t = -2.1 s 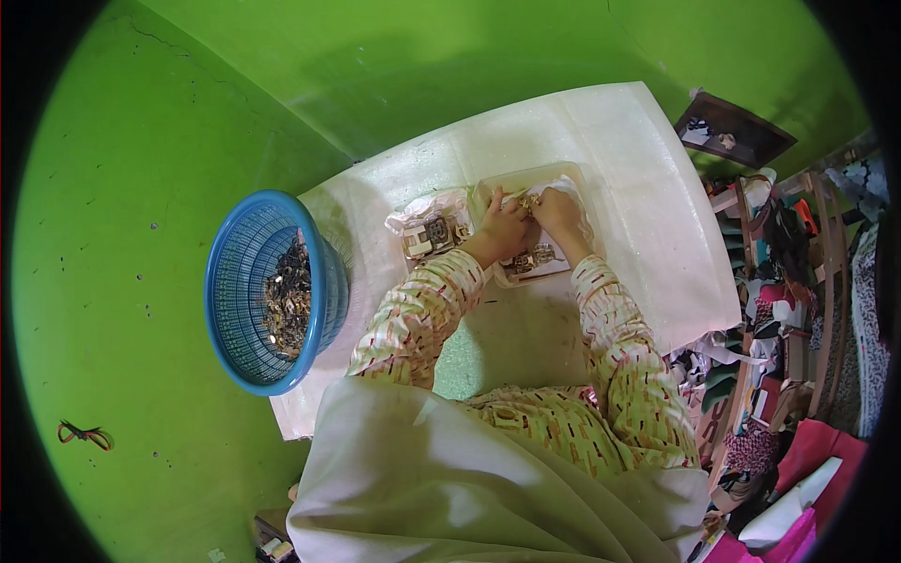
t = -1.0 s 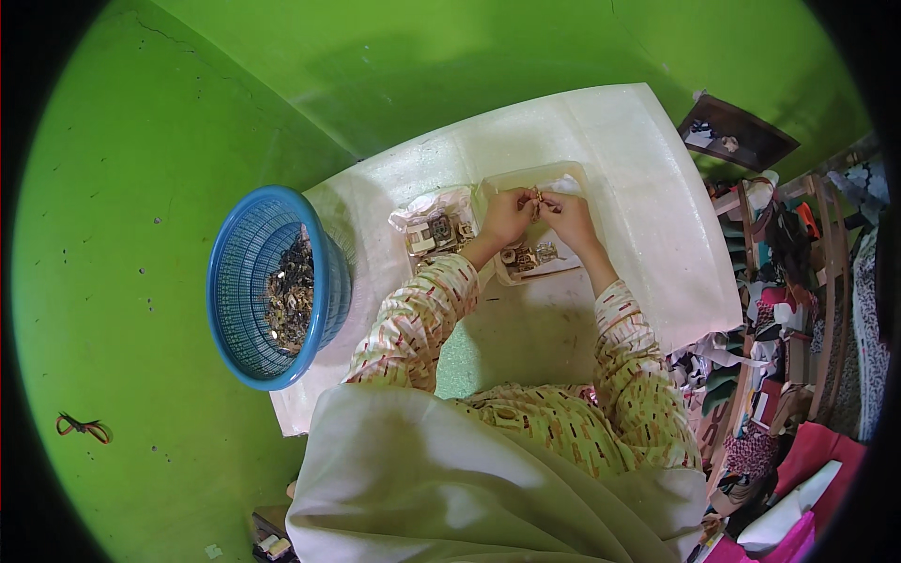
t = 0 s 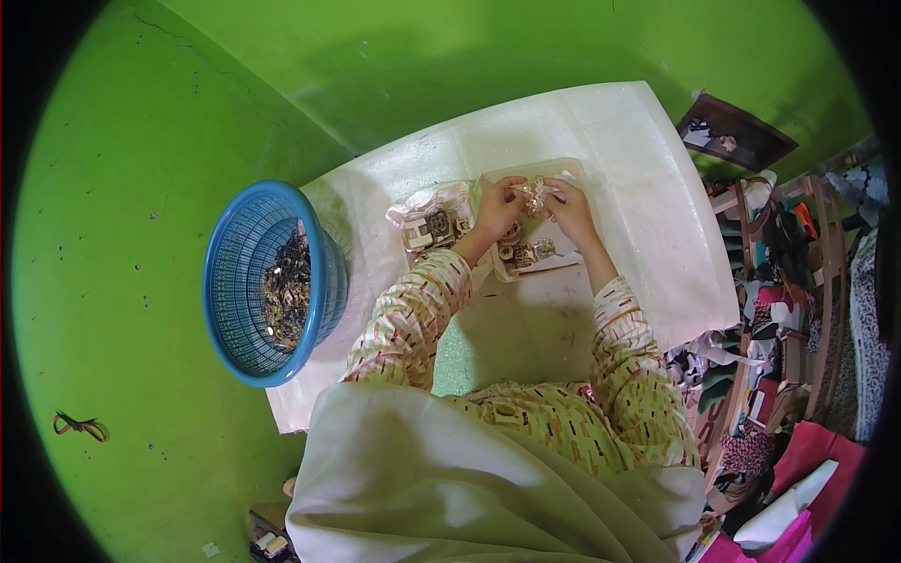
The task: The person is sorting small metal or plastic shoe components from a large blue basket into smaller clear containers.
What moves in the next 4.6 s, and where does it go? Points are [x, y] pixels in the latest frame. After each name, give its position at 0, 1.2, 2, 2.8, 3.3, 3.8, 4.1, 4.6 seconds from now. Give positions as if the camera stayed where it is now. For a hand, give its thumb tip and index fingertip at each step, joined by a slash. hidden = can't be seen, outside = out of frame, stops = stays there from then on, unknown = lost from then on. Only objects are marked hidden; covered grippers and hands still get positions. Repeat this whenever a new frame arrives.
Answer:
gold studded shoe ornament: [534, 194] [525, 199] [547, 197] [537, 203] [539, 203] [539, 217] stops
left hand: [526, 195]/[525, 183] [512, 189]/[505, 181] [533, 211]/[534, 199] [527, 230]/[526, 215] [528, 232]/[528, 218] [481, 227]/[477, 197] [417, 274]/[401, 234] [254, 345]/[230, 321]
right hand: [547, 197]/[542, 189] [541, 208]/[541, 206] [559, 196]/[561, 193] [555, 199]/[556, 199] [556, 199]/[558, 199] [548, 218]/[540, 202] [481, 265]/[460, 232] [262, 350]/[247, 331]

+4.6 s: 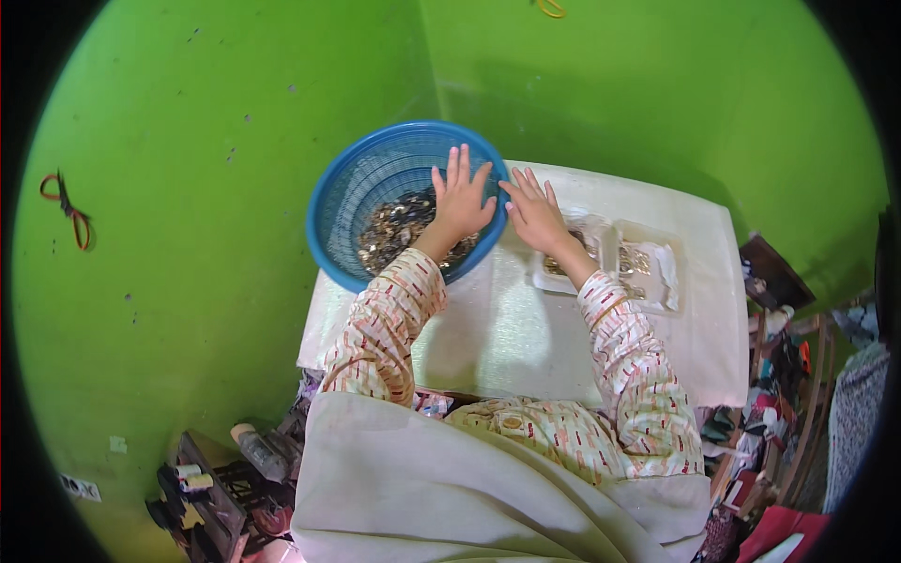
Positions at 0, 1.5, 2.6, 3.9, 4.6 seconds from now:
left hand: [492, 200]/[488, 164] [363, 224]/[366, 216] [374, 223]/[387, 210] [374, 219]/[375, 217] [387, 217]/[388, 214]
right hand: [513, 205]/[505, 182] [408, 202]/[397, 191] [417, 222]/[415, 222] [410, 218]/[410, 218] [387, 192]/[388, 189]

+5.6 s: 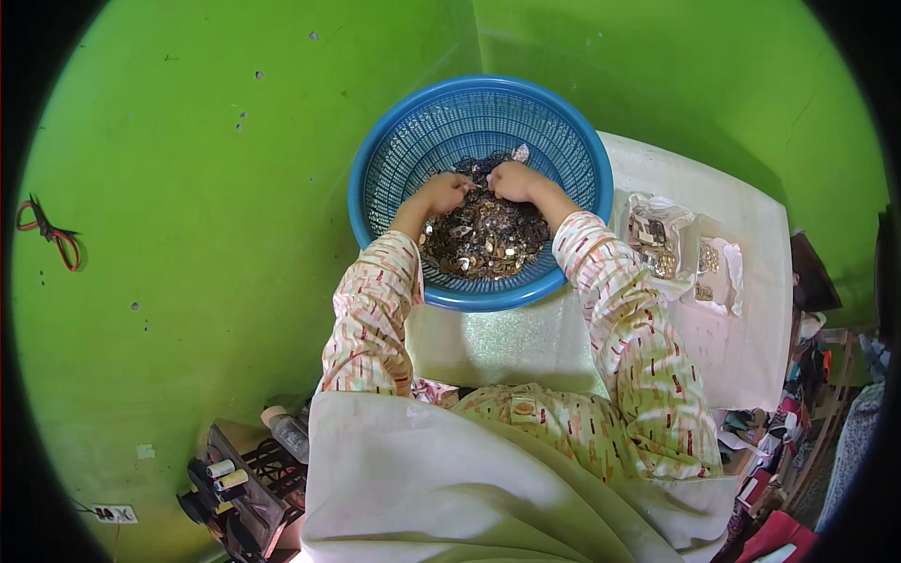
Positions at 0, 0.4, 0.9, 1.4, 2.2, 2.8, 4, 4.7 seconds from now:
gold studded shoe ornament: [479, 187] [485, 169] [596, 162] [714, 220] [719, 254] stops
left hand: [466, 189]/[470, 190] [493, 187]/[504, 172] [651, 191]/[643, 180] [767, 265]/[765, 265] [764, 288]/[762, 289] [759, 287]/[760, 273] [759, 289]/[751, 275] [740, 286]/[746, 267]
right hand: [488, 184]/[493, 190] [512, 183]/[509, 192] [677, 207]/[669, 211] [775, 267]/[769, 268] [775, 263]/[769, 262] [762, 247]/[761, 248] [768, 243]/[765, 241] [766, 273]/[763, 265]

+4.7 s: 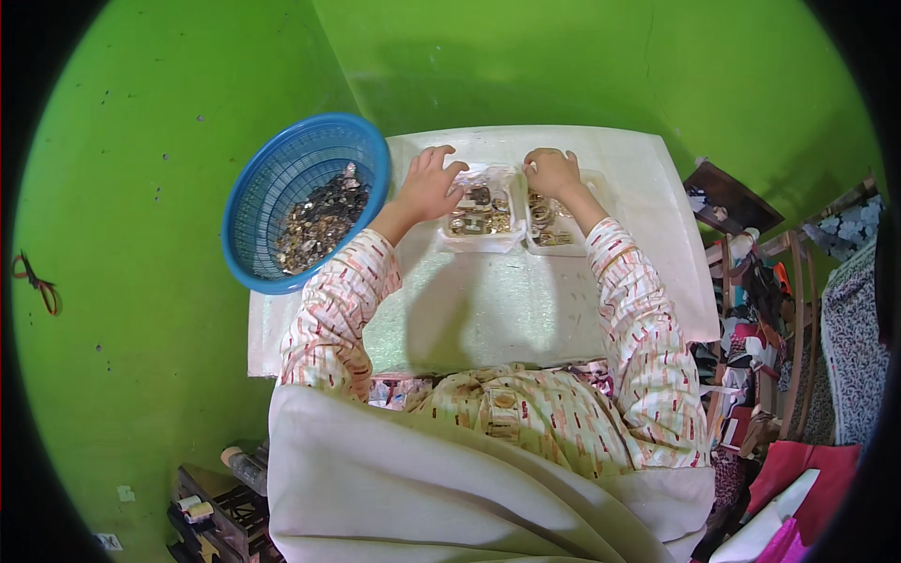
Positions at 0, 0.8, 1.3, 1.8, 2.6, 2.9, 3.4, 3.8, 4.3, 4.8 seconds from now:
left hand: [464, 187]/[467, 167] [278, 246]/[275, 225] [272, 234]/[274, 228] [279, 235]/[283, 233] [288, 228]/[288, 228] [286, 228]/[288, 228] [281, 226]/[285, 224] [271, 222]/[274, 213] [277, 219]/[282, 210] [279, 218]/[278, 215]
right hand: [530, 169]/[532, 165] [290, 218]/[291, 211] [282, 223]/[280, 226] [303, 222]/[301, 226] [304, 223]/[304, 220] [298, 222]/[300, 219] [287, 212]/[293, 209] [286, 216]/[292, 211] [288, 206]/[286, 207] [285, 199]/[279, 200]

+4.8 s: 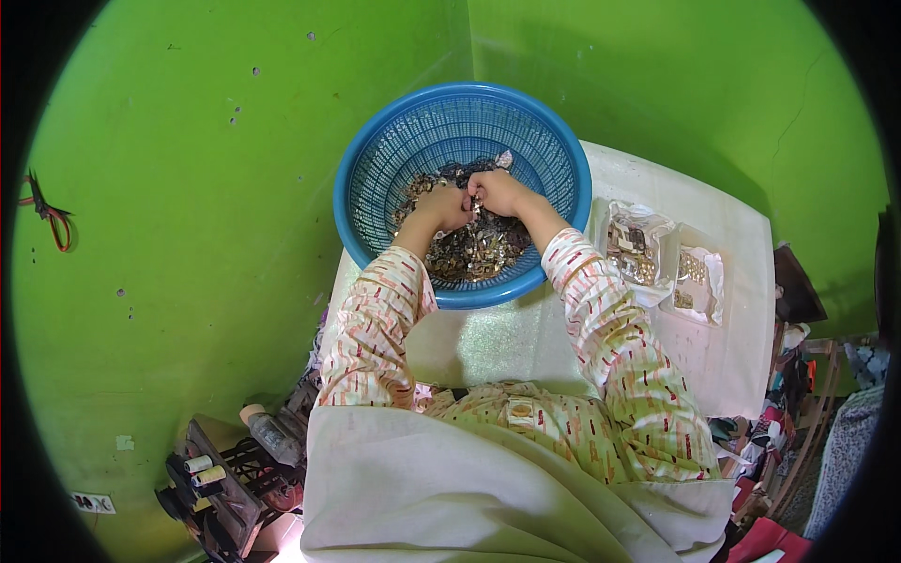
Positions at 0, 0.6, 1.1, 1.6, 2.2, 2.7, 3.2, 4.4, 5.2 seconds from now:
gold studded shoe ornament: [476, 205] [472, 200] [472, 198] [473, 193] [473, 192] [464, 178] [474, 178] [567, 188] [749, 281]
left hand: [472, 220]/[465, 212] [470, 216]/[459, 209] [466, 214]/[454, 206] [472, 193]/[464, 192] [466, 187]/[466, 183] [449, 179]/[445, 176] [454, 180]/[452, 176] [548, 193]/[547, 192] [749, 294]/[743, 292]
right hand: [485, 197]/[474, 194] [487, 190]/[478, 184] [487, 194]/[480, 184] [489, 209]/[481, 203] [479, 213]/[480, 206] [480, 187]/[482, 183] [495, 181]/[494, 181] [585, 180]/[586, 175] [757, 269]/[753, 267]

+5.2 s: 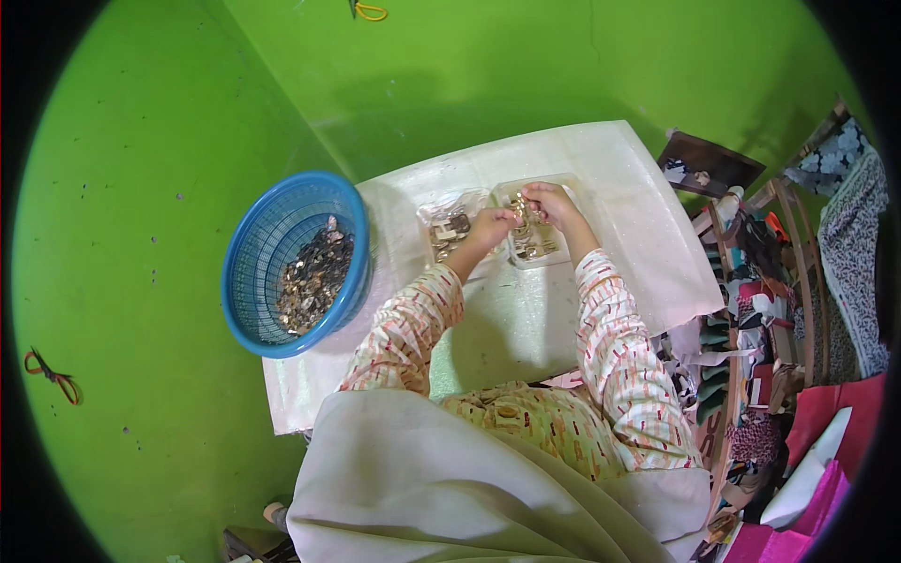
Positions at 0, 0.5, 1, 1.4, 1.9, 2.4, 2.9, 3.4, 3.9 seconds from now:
gold studded shoe ornament: [520, 208] [576, 194] [558, 182] stops
left hand: [522, 221]/[519, 223] [566, 210]/[565, 202] [571, 213]/[573, 191] [570, 209]/[572, 189] [568, 214]/[563, 198] stops
right hand: [525, 191]/[521, 192] [575, 184]/[572, 184] [576, 171]/[575, 173] [574, 171]/[574, 172] [569, 179]/[572, 179] [566, 183]/[569, 184] [564, 183]/[568, 182] [569, 177]/[571, 177] [570, 178]/[572, 176]

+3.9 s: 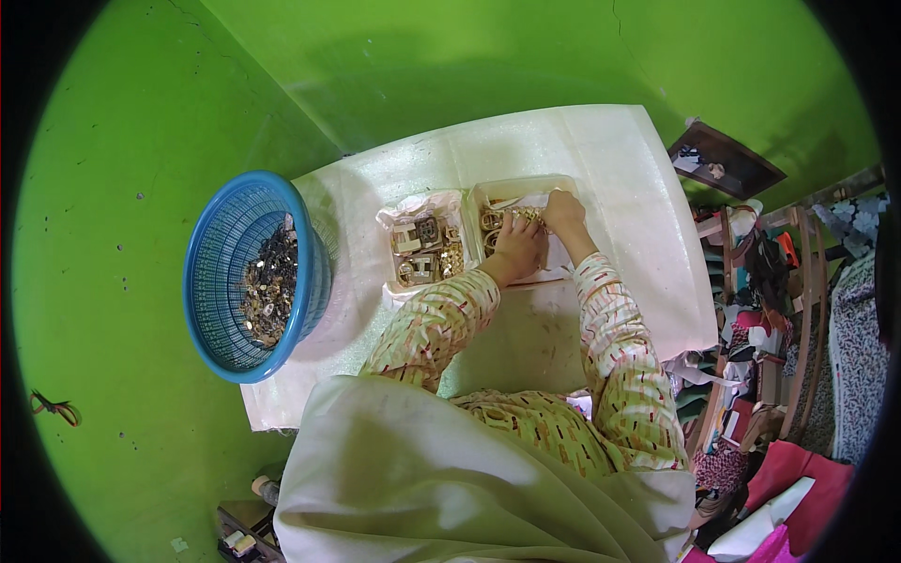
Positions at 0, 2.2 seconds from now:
right hand: [550, 207]/[554, 203] [544, 225]/[539, 209]

